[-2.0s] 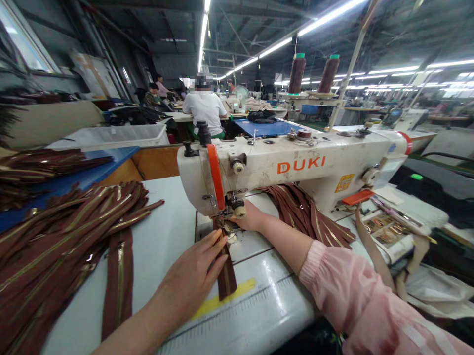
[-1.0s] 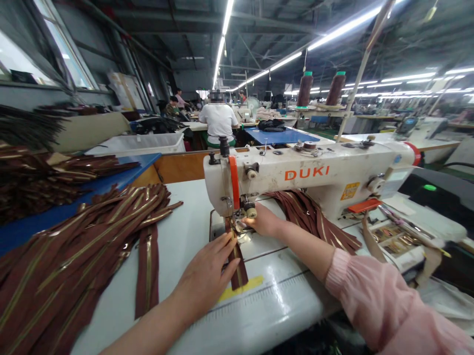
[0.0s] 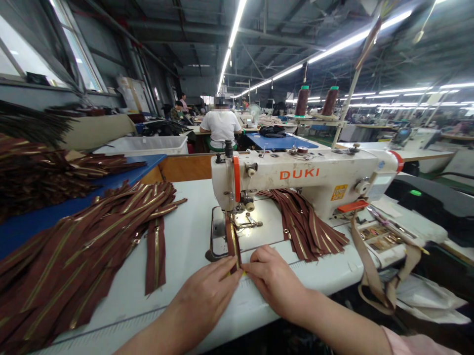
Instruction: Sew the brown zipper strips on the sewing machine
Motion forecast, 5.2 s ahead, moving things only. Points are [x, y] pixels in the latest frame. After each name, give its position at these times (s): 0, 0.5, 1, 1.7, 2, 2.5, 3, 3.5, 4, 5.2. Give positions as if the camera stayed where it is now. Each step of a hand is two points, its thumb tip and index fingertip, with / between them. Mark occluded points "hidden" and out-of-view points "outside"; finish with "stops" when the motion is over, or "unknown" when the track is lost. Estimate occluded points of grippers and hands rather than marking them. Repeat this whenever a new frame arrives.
brown zipper strip with gold teeth: [233, 238] [232, 238] [232, 239] [232, 239] [232, 239] [231, 237] [230, 228] [231, 221] [230, 218] [216, 229]
left hand: [232, 284]/[245, 274] [232, 282]/[248, 271] [231, 283]/[246, 269] [232, 287]/[245, 268] [231, 287]/[245, 270] [231, 285]/[243, 269] [232, 261]/[240, 251] [233, 250]/[236, 236] [230, 238]/[232, 230] [214, 258]/[224, 256]
right hand: [246, 271]/[243, 277] [252, 279]/[244, 278] [239, 243]/[238, 245] [239, 252]/[243, 256] [239, 252]/[244, 258] [239, 251]/[244, 256] [237, 238]/[240, 241] [237, 234]/[239, 238] [238, 234]/[241, 238] [249, 253]/[244, 260]

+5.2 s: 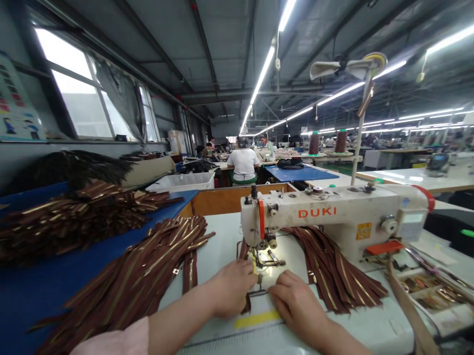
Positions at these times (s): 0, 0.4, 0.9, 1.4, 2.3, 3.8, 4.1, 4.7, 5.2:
brown zipper strip with gold teeth: [244, 264] [249, 295] [222, 312] [226, 302] [208, 312] [254, 338] [260, 338] [260, 327] [262, 321]
left hand: [243, 295]/[252, 295] [256, 307]/[263, 298] unknown
right hand: [275, 293]/[270, 301] [274, 287]/[273, 297] [253, 278]/[258, 282] [252, 275]/[255, 280] [264, 279]/[262, 284] [264, 278]/[261, 281] [263, 276]/[261, 279] [265, 267]/[261, 271] [265, 279]/[263, 283]

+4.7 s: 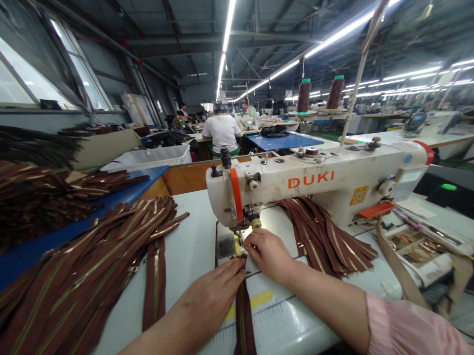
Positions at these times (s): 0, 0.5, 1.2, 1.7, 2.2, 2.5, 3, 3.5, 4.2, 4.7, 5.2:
brown zipper strip with gold teeth: [244, 314] [246, 307] [245, 306] [246, 298] [248, 308] [248, 308] [250, 308] [253, 314] [257, 314] [255, 308] [256, 323]
left hand: [227, 288]/[248, 274] [231, 268]/[245, 257] [233, 263]/[246, 251] [233, 263]/[245, 250] [235, 263]/[244, 253] [235, 264]/[245, 254] [237, 262]/[245, 253] [249, 335]/[265, 312] [260, 337]/[272, 319] [261, 348]/[273, 326] [246, 299]/[259, 298]
right hand: [248, 247]/[244, 251] [248, 261]/[247, 264] [246, 262]/[246, 265] [246, 261]/[245, 264] [248, 262]/[245, 263] [247, 261]/[246, 265] [248, 259]/[248, 263] [262, 288]/[257, 299] [263, 294]/[255, 302] [258, 304]/[261, 311] [262, 309]/[259, 304]

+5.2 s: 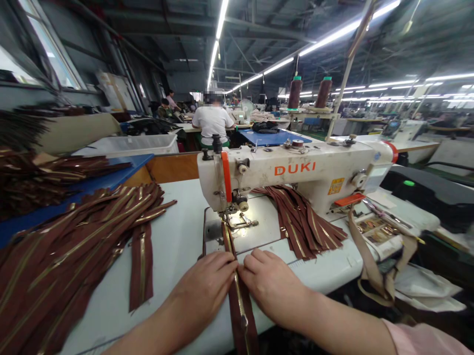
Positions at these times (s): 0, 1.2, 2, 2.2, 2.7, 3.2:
brown zipper strip with gold teeth: [238, 294] [239, 295] [235, 284] [233, 277] [227, 274] [228, 276]
left hand: [230, 274]/[242, 273] [226, 277]/[241, 267] [225, 262]/[239, 254] [226, 252]/[236, 244] [225, 250]/[232, 239] [230, 252]/[233, 238]
right hand: [245, 283]/[242, 280] [248, 285]/[246, 282] [242, 267]/[243, 267] [239, 256]/[239, 255] [236, 239]/[235, 239] [238, 239]/[235, 239]

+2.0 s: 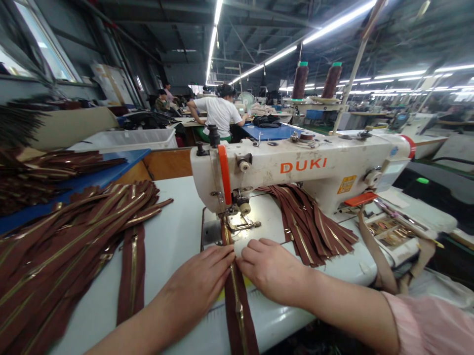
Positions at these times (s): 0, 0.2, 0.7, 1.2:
brown zipper strip with gold teeth: [236, 294] [234, 285] [227, 282] [228, 283]
left hand: [225, 269]/[240, 259] [226, 258]/[237, 248] [225, 255]/[232, 242] [230, 257]/[233, 241]
right hand: [244, 274]/[244, 273] [240, 261]/[240, 260] [237, 242]/[236, 242] [239, 242]/[236, 242]

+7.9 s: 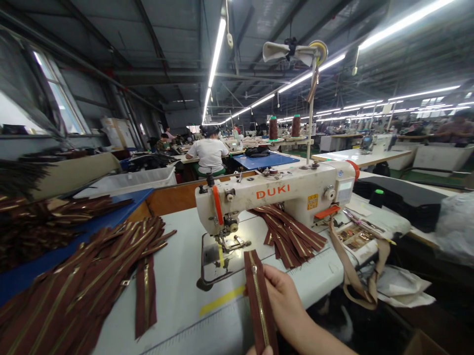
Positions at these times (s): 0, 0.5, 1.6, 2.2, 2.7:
brown zipper strip with gold teeth: [261, 311] [204, 310] [220, 277] stops
right hand: [251, 274]/[251, 294] [214, 310]/[203, 343] [225, 274]/[227, 277] [226, 270]/[222, 274] [226, 274]/[224, 277]

